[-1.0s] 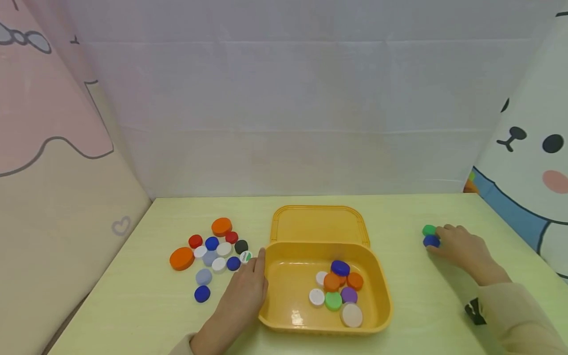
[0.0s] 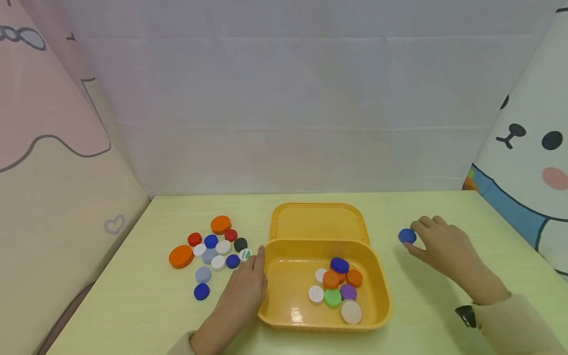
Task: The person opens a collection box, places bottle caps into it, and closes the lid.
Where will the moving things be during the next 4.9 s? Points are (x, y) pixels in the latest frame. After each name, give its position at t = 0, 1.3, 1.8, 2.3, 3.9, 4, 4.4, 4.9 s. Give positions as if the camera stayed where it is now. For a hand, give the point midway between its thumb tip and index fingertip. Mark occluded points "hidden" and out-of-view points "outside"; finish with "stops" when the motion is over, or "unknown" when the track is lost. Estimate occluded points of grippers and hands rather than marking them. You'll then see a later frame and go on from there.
dark blue bottle cap: (407, 236) (356, 285) (358, 289) (367, 293) (370, 307) stops
right hand: (410, 241) (358, 289) (359, 294) (359, 290) (422, 224) (425, 224) (430, 229) (430, 231)

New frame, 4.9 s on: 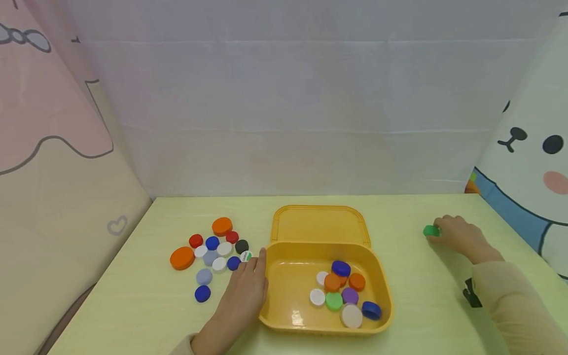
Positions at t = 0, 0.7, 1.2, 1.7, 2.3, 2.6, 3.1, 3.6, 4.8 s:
dark green bottle cap: (431, 231) (431, 229) (419, 229) (389, 243) (348, 289) (339, 300) (333, 310) (330, 315) (329, 315)
right hand: (432, 234) (431, 234) (420, 235) (390, 249) (348, 292) (337, 302) (332, 315) (331, 314) (366, 259)

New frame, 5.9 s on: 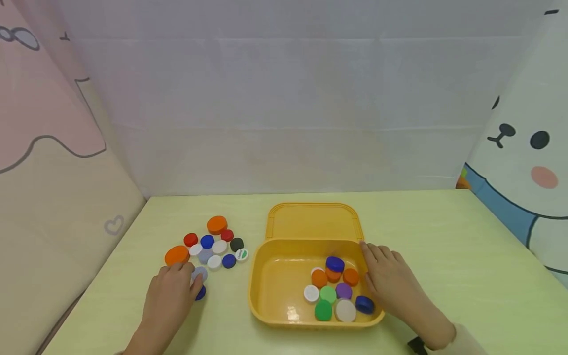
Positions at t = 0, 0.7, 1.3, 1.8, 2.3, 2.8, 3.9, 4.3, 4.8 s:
dark blue bottle cap: (201, 293) (198, 290) (198, 291) (205, 276) (244, 256) (293, 267) (296, 283) stops
left hand: (196, 278) (196, 295) (197, 295) (203, 281) (242, 261) (289, 270) (293, 283) (286, 272) (264, 247)

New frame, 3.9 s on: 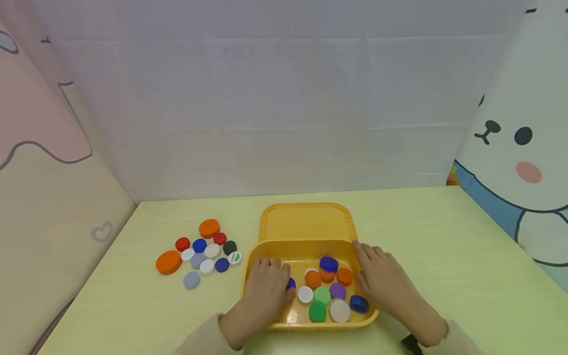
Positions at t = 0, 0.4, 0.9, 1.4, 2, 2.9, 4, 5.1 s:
white bottle cap with green logo: (235, 258) (235, 258) hidden hidden (237, 257) (237, 256) (238, 256) (280, 255)
left hand: (287, 285) (280, 273) (257, 250) (241, 249) (238, 257) (234, 257) (235, 258) (277, 256)

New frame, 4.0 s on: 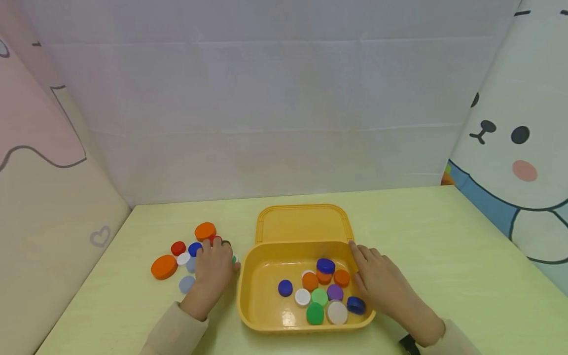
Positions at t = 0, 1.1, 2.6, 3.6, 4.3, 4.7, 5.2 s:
white bottle cap with green logo: (235, 259) (277, 257) hidden (273, 275) stops
left hand: (232, 261) (273, 259) (273, 273) (235, 254) (221, 263) (221, 266) (218, 269)

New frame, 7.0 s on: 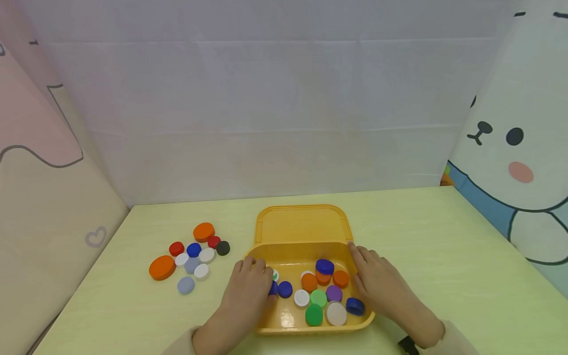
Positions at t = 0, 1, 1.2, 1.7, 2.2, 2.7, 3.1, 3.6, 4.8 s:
pale blue bottle cap: (186, 285) (186, 285) (186, 285) (186, 285) (186, 285) (189, 285) (188, 286) (197, 277) (276, 274)
left hand: (269, 288) (270, 290) (264, 282) (222, 268) (189, 281) (187, 289) (186, 293) (193, 282) (273, 277)

